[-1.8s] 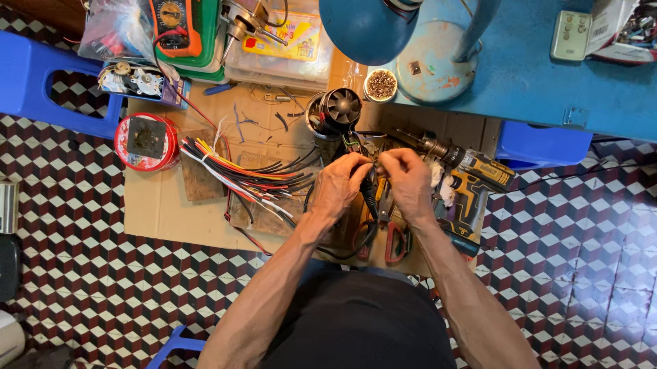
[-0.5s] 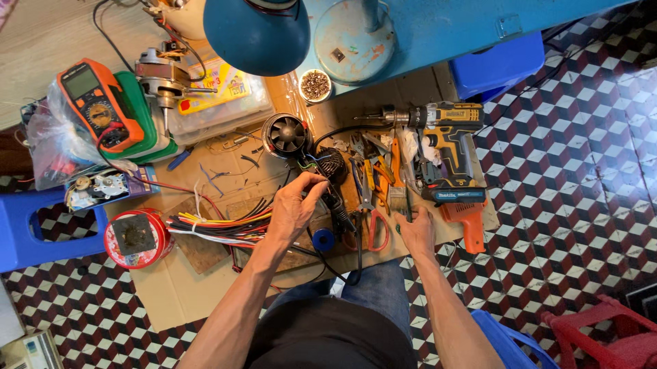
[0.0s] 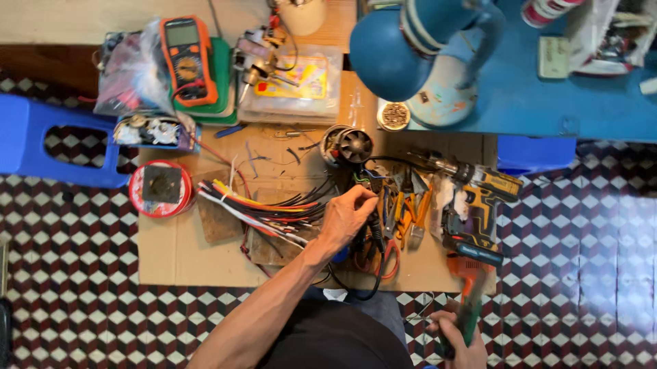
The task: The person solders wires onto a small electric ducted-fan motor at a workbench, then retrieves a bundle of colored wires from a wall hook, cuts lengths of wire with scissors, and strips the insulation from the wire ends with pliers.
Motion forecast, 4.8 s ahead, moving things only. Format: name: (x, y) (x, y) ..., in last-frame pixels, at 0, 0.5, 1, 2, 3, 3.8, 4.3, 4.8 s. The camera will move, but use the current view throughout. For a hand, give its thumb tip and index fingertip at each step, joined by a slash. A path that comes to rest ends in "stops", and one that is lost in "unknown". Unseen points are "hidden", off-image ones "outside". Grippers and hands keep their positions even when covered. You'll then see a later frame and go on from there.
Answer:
green utility knife: (467, 316) (415, 244) (410, 236) (420, 238) stops
black power cord with wire ends: (376, 230) (381, 225) (385, 220) stops
right hand: (450, 306)/(446, 299) (411, 209)/(399, 199) (395, 201)/(388, 186) (406, 199)/(399, 187) (403, 197)/(387, 189) (394, 205)/(388, 188) (403, 197)/(389, 188) (401, 199)/(389, 188)

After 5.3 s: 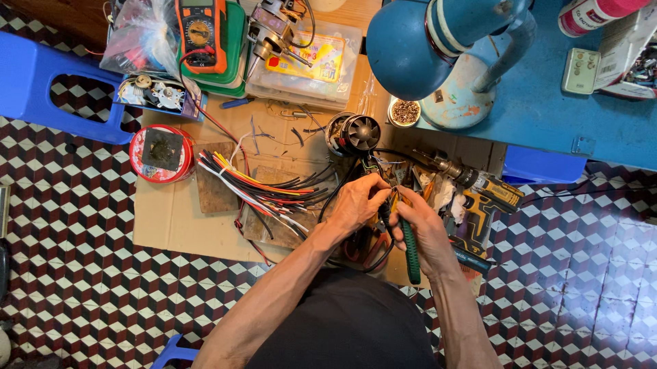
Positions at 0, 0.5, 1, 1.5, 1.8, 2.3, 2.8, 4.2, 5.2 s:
green utility knife: (410, 246) (411, 242) (415, 214) (413, 217) (417, 218) (413, 223) (413, 225) stops
left hand: (388, 191)/(385, 187) (389, 192)/(383, 189) (387, 189)/(384, 182) (389, 176)/(389, 171) (389, 177)/(387, 174) (389, 177)/(389, 173) (388, 177)/(388, 174) (392, 177)/(392, 176) (393, 178)/(393, 171)
right hand: (403, 205)/(400, 188) (405, 198)/(396, 186) (399, 162)/(400, 160) (400, 174)/(396, 178) (416, 173)/(401, 180) (405, 186)/(397, 174) (403, 187)/(398, 172) (413, 183)/(401, 175) (406, 187)/(399, 177)

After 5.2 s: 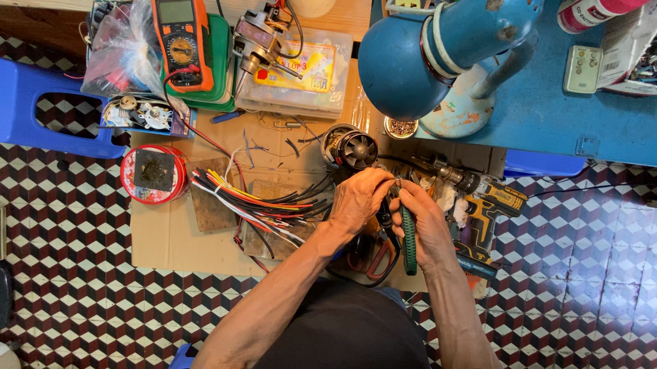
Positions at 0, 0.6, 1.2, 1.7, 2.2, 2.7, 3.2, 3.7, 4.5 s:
green utility knife: (409, 234) (407, 235) (404, 237) (409, 230) (408, 232) (410, 236) (406, 231) (401, 235) (432, 202)
right hand: (403, 193)/(396, 182) (405, 193)/(396, 180) (404, 192)/(395, 182) (417, 191)/(403, 186) (401, 186)/(394, 180) (402, 183)/(393, 183) (406, 183)/(402, 176) (399, 182)/(391, 189) (429, 208)/(439, 193)

